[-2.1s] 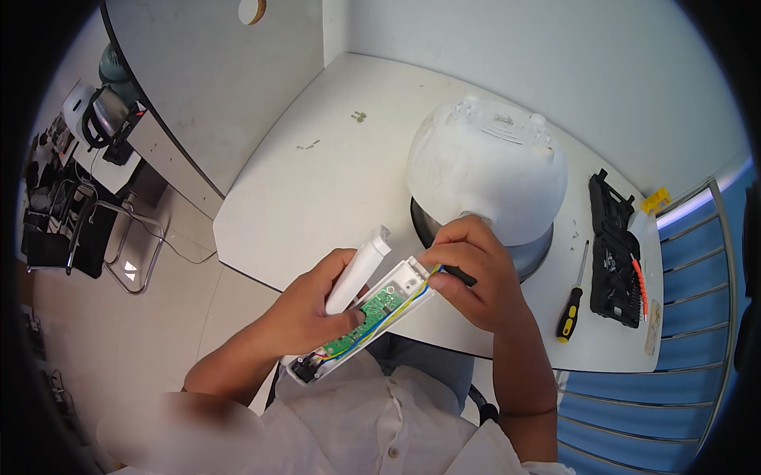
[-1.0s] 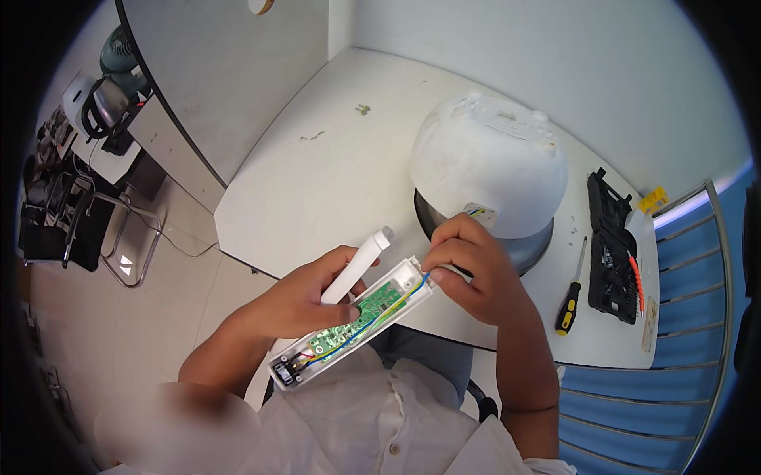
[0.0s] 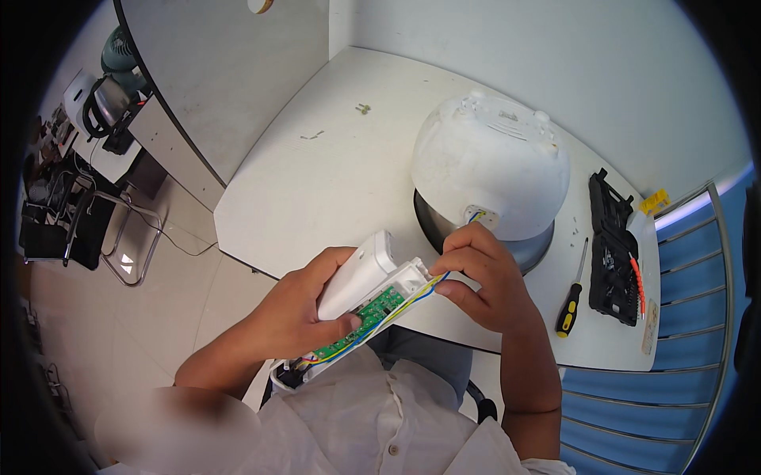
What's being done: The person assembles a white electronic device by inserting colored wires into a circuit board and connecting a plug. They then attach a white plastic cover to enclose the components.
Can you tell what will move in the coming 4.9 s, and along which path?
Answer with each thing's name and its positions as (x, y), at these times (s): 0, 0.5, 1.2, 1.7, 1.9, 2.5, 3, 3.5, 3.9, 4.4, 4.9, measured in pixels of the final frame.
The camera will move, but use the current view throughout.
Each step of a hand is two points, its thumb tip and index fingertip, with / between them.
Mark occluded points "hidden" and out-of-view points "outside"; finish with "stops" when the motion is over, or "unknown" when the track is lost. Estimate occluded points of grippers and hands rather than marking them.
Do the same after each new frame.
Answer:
white handle housing with green circuit board: (363, 323) (358, 332) (367, 336) (374, 328) (374, 328) (386, 314) (401, 307) (401, 321) (392, 331) (380, 325) (384, 333)
white plastic cover: (353, 280) (358, 282) (355, 291) (352, 284) (350, 283) (344, 278) (367, 288) (382, 299) (372, 302) (359, 285) (371, 293)
yellow, blue and white wires: (428, 286) (423, 289) (425, 288) (437, 264) (430, 261) (416, 254) stops
left hand: (364, 324)/(360, 259) (367, 324)/(375, 269) (367, 336)/(377, 269) (379, 325)/(380, 257) (375, 324)/(380, 259) (372, 317)/(364, 246) (391, 327)/(391, 252) (391, 327)/(394, 270) (389, 308)/(391, 264) (375, 263)/(381, 234) (382, 261)/(403, 246)
right hand: (436, 291)/(437, 274) (437, 282)/(438, 276) (442, 281)/(437, 275) (470, 270)/(463, 232) (488, 305)/(493, 250) (412, 315)/(424, 245) (389, 320)/(428, 259) (410, 325)/(421, 267) (417, 316)/(404, 270) (419, 301)/(393, 273) (403, 310)/(414, 267)

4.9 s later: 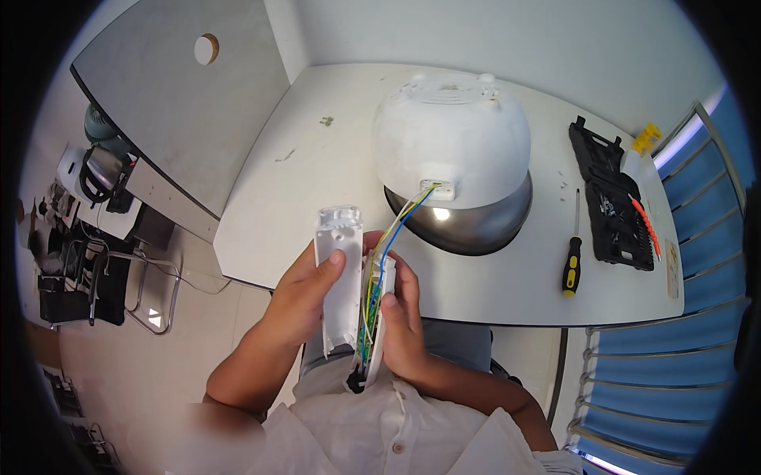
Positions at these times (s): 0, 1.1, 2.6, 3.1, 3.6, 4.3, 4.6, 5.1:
white handle housing with green circuit board: (373, 321) (383, 315) (387, 308) (387, 309) (389, 301) (392, 296) (399, 282) (399, 279)
white plastic cover: (340, 280) (344, 285) (328, 280) (359, 301) (365, 297) (369, 293) (375, 286) (374, 279)
yellow, blue and white wires: (388, 240) (388, 238) (402, 234) (394, 232) (390, 232) (396, 225) (403, 232) (403, 235)
left hand: (338, 247)/(367, 234) (335, 254)/(364, 227) (303, 231)/(352, 228) (362, 278)/(370, 255) (368, 284)/(375, 260) (382, 301)/(375, 262) (391, 318)/(380, 263) (391, 318)/(378, 254)
right hand: (385, 295)/(392, 254) (384, 291)/(376, 252) (417, 277)/(402, 229) (399, 284)/(396, 240) (390, 289)/(398, 243) (383, 296)/(401, 246) (383, 312)/(410, 255) (388, 314)/(409, 253)

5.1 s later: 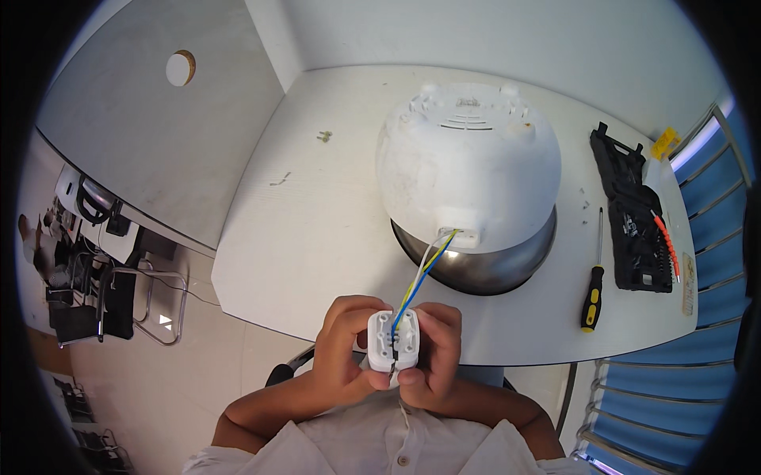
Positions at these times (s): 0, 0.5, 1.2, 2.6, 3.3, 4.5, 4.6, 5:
white handle housing with green circuit board: (407, 342) (410, 346) (405, 346) (418, 351) (416, 372) stops
white plastic cover: (379, 342) (381, 348) (374, 346) (387, 346) (387, 370) stops
yellow, blue and white wires: (411, 291) (414, 292) (410, 291) (392, 268) (401, 281) stops
left hand: (398, 386)/(383, 311) (407, 391)/(386, 316) (400, 388)/(380, 317) (405, 387)/(395, 309) (394, 414)/(392, 325) (405, 416)/(397, 329) stops
right hand: (396, 379)/(418, 311) (399, 385)/(418, 319) (395, 382)/(415, 320) (412, 384)/(433, 326) (402, 405)/(426, 354) (406, 410)/(429, 358) stops

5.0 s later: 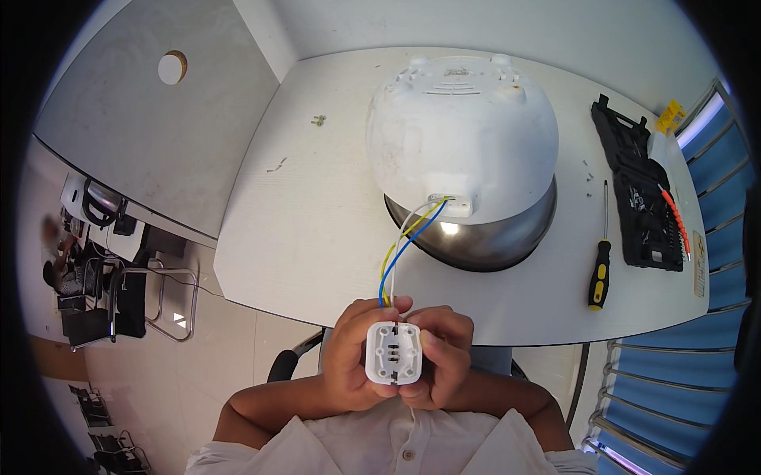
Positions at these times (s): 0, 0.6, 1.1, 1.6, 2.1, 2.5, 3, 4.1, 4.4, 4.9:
white plastic cover: (379, 353) (381, 353) (350, 342) (368, 316) (390, 320) (396, 326) (397, 328) (390, 311) (382, 309) (388, 307)
yellow, blue and white wires: (392, 255) (393, 256) (402, 272) (414, 284) (435, 288) (439, 287) (430, 283) (420, 267) (415, 269) (418, 273)
left hand: (400, 395)/(388, 305) (395, 393)/(389, 304) (332, 372)/(356, 291) (404, 349)/(364, 265) (418, 346)/(389, 272) (416, 347)/(394, 279) (410, 344)/(398, 285) (393, 320)/(377, 262) (387, 319)/(373, 259) (394, 319)/(378, 261)
right hand: (397, 390)/(419, 336) (402, 386)/(421, 330) (419, 345)/(417, 292) (431, 346)/(435, 294) (431, 326)/(447, 298) (437, 323)/(447, 298) (428, 318)/(435, 300) (416, 310)/(413, 294) (417, 303)/(413, 285) (420, 312)/(409, 288)

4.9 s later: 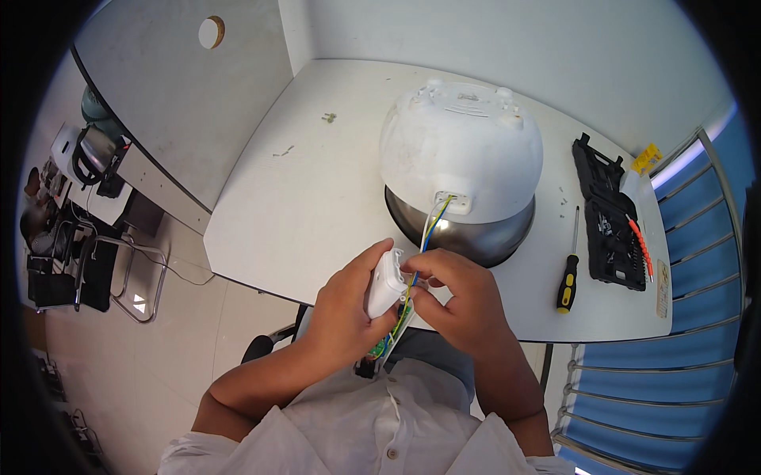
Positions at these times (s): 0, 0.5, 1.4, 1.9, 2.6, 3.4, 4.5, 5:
yellow, blue and white wires: (420, 255) (423, 251) (421, 266) (417, 266) (415, 274) (419, 272) stops
left hand: (388, 301)/(383, 243) (393, 300)/(390, 243) (395, 298)/(394, 244) (396, 299)/(390, 243) (394, 301)/(390, 245) (394, 302)/(388, 246) (396, 307)/(396, 253) (398, 308)/(406, 258)

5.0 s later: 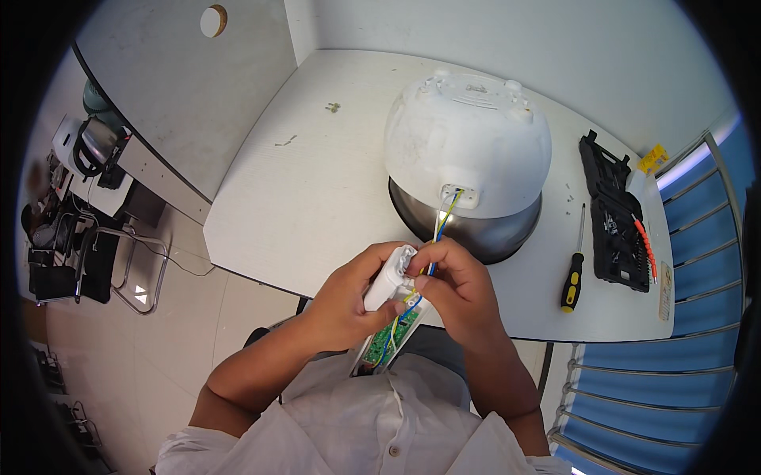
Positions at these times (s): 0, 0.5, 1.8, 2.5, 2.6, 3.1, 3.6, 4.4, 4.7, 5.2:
white plastic cover: (388, 281) (378, 274) (374, 277) (366, 285) (370, 283) (376, 285) (384, 290) (382, 288) (374, 280) (375, 288)
left hand: (400, 304)/(410, 251) (403, 301)/(401, 245) (409, 305)/(384, 238) (397, 305)/(377, 246) (397, 302)/(380, 243) (402, 304)/(389, 245) (401, 308)/(396, 250) (393, 305)/(390, 250) (391, 300)/(383, 243) (393, 305)/(380, 247)
right hand: (417, 281)/(413, 269) (437, 289)/(449, 248) (434, 317)/(414, 265) (438, 307)/(423, 262) (438, 305)/(423, 264) (431, 307)/(423, 268) (417, 301)/(418, 270) (411, 281)/(412, 263) (412, 286)/(408, 250) (410, 282)/(412, 245)

